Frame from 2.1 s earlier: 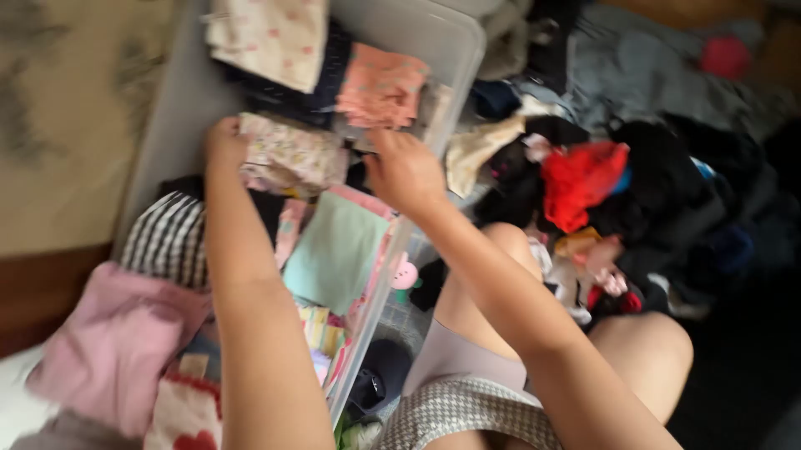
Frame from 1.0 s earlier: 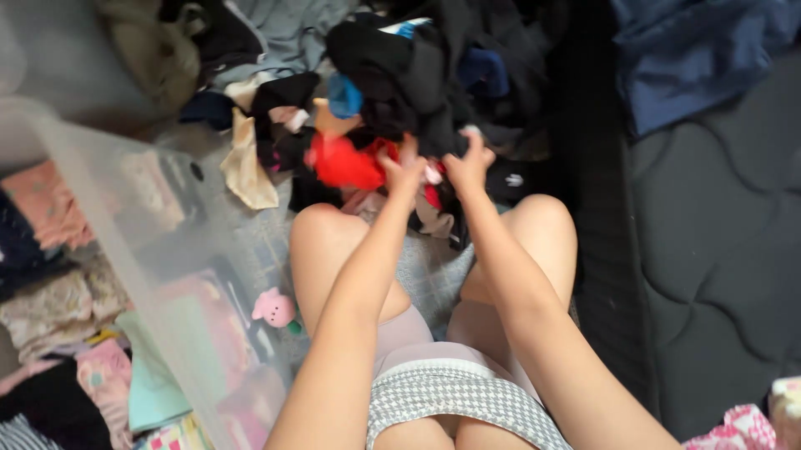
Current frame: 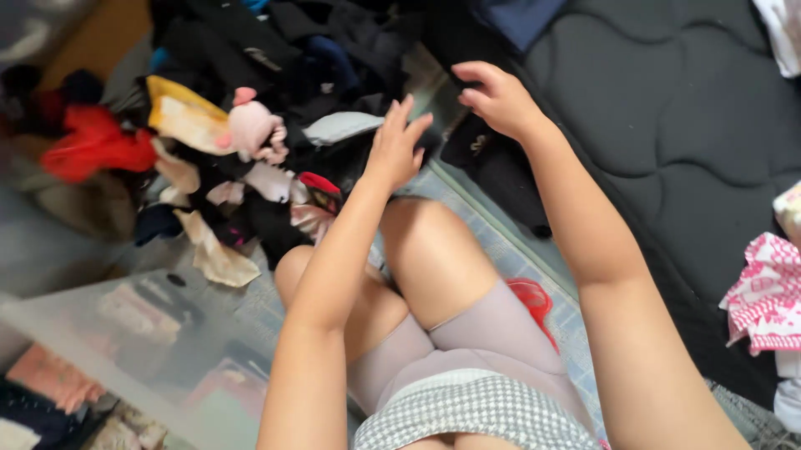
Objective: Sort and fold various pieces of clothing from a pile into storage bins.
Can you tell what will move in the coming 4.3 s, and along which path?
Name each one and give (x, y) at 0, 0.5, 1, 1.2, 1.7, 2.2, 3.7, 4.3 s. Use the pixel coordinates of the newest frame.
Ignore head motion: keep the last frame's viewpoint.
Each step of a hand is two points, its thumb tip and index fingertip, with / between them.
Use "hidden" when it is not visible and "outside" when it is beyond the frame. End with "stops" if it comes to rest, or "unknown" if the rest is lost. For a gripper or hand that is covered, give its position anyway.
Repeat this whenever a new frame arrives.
light grey cloth: hidden hidden hidden hidden (342, 252) (274, 208) (174, 87) outside
black sock: (443, 167) (481, 116) (428, 227) (406, 244) (325, 179) hidden hidden hidden
small pink fabric item: (254, 129) (254, 129) (299, 138) (272, 123) stops
left hand: (418, 153)/(428, 117) (409, 198)/(418, 182) (287, 154)/(268, 135) (277, 256)/(261, 246) (357, 266)/(320, 278) (286, 211)/(253, 213) (212, 132)/(195, 103) (60, 129)/(22, 119)
right hand: (463, 101)/(452, 74) (483, 140)/(498, 104) (381, 184)/(383, 165) (399, 224)/(389, 211) (354, 168)/(356, 156) (368, 195)/(361, 149) (248, 72)/(246, 28) (187, 53)/outside

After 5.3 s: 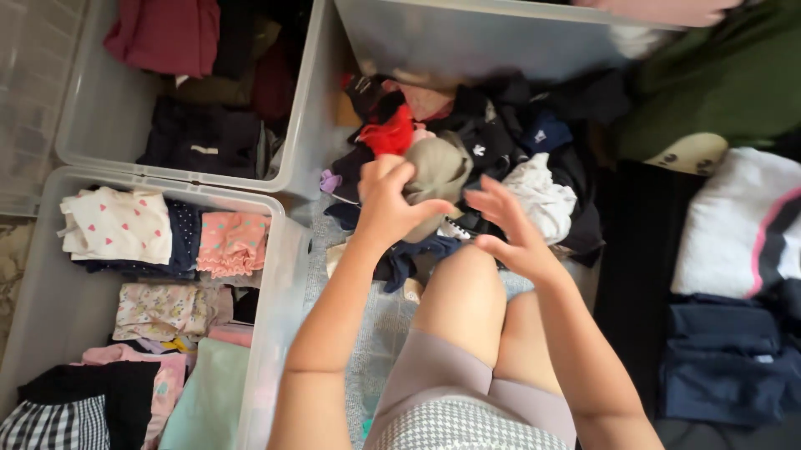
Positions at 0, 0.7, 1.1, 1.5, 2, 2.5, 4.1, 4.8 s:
olive green bra: (436, 175) (520, 224) (519, 207) (578, 269) (661, 297) (635, 173) (408, 40) hidden
crumpled white garment: (541, 198) (541, 198) (541, 198) (541, 198) (541, 198) (545, 156) hidden hidden
small pink fabric item: (420, 140) (420, 140) (420, 140) (420, 140) (420, 140) (420, 140) (420, 140) (398, 154)
left hand: (447, 203)/(413, 172) (571, 253)/(513, 207) (507, 192)/(516, 175) (552, 289)/(545, 265) (619, 277)/(605, 270) (527, 174)/(524, 154) outside/(377, 10) (406, 163)/(412, 148)
right hand: (476, 242)/(485, 181) (529, 269)/(543, 231) (600, 297)/(632, 217) (628, 311)/(620, 266) (693, 335)/(667, 299) (667, 181)/(663, 161) (459, 52)/(456, 53) (507, 189)/(536, 161)

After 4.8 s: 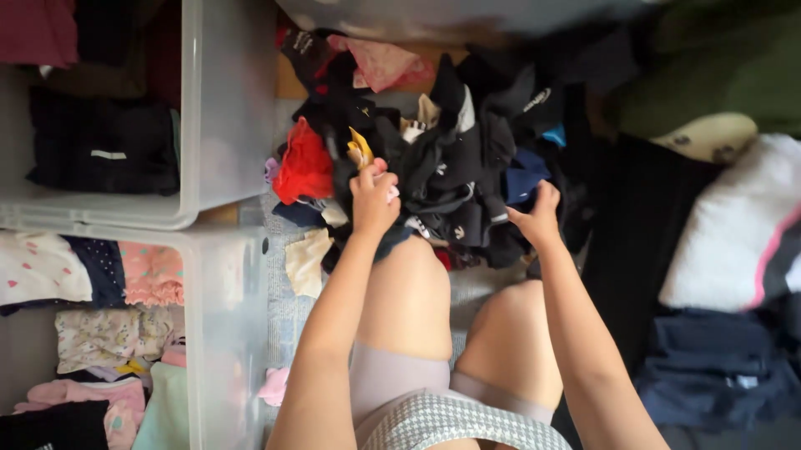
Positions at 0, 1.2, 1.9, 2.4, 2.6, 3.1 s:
black leggings: hidden (505, 133) (533, 243) (612, 129) (722, 356) (690, 382)
small pink fabric item: (382, 185) hidden (305, 407) stops
left hand: (391, 198)/(397, 182) (376, 184)/(378, 154) (689, 88)/(706, 13) unknown
right hand: (508, 211)/(540, 177) (543, 191)/(559, 171) outside (689, 234)/(704, 170) outside outside

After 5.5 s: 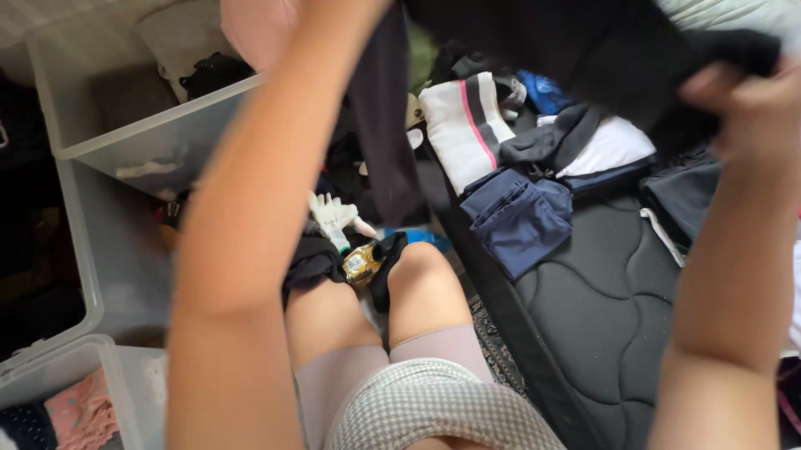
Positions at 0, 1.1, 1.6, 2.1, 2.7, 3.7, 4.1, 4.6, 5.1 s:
black leggings: (551, 56) (609, 144) (649, 263) (522, 307) (502, 320) (426, 284) (567, 311) (581, 305) (523, 247)

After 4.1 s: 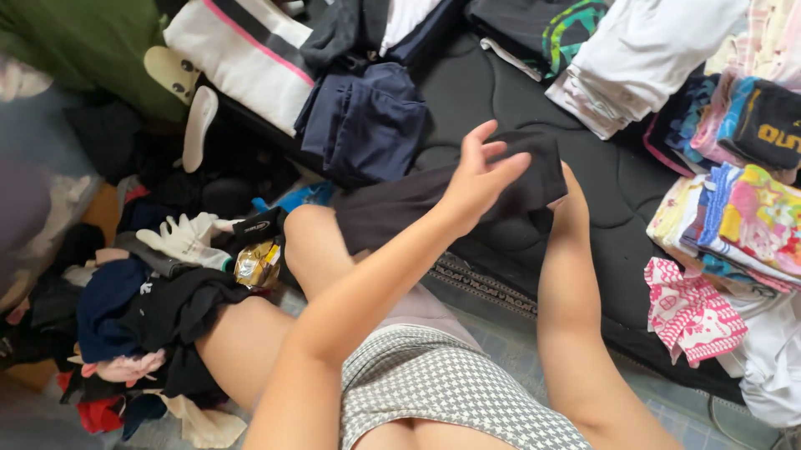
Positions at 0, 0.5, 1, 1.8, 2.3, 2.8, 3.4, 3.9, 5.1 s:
black leggings: (432, 200) (437, 185) (299, 212) hidden outside outside stops
light blue jeans with navy waistband: hidden hidden hidden hidden hidden hidden (140, 235) (140, 235) (169, 262)
left hand: (515, 166)/(488, 132) (348, 219)/(329, 212) (250, 326)/(277, 288) outside outside outside (149, 382)/(119, 377) (198, 296)/(178, 281) (165, 398)/(131, 399)
right hand: (537, 154)/(529, 149) (506, 157)/(515, 100) (338, 131)/(309, 77) outside outside outside (258, 270)/(249, 257) (274, 242)/(276, 235) (225, 301)/(203, 281)

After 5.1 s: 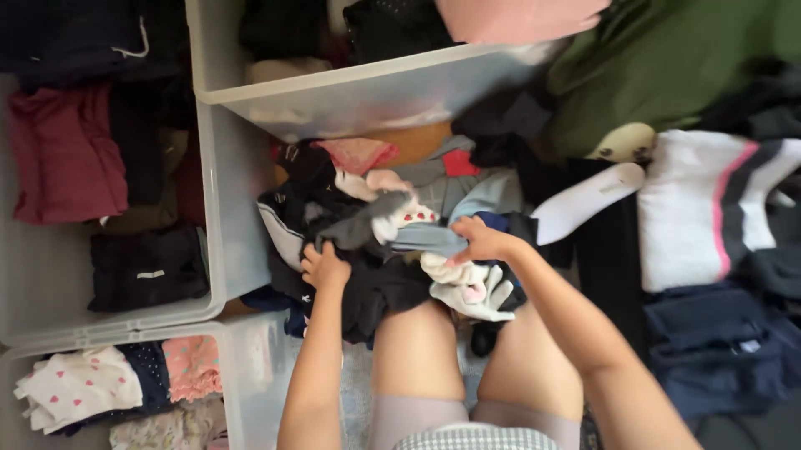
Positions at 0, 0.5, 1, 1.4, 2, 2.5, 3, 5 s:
light blue jeans with navy waistband: (457, 206) (525, 180) (482, 293) (508, 255) (541, 291) (678, 203) (799, 277) outside
left hand: (344, 264)/(330, 241) (375, 253)/(362, 235) (475, 252)/(487, 228) (401, 228)/(400, 204) (315, 365)/(365, 335) (413, 280)/(425, 204) (367, 113)/outside unknown
right hand: (453, 266)/(450, 233) outside (449, 324)/(475, 245) (631, 196)/(649, 169) (729, 252)/(697, 183) outside outside unknown

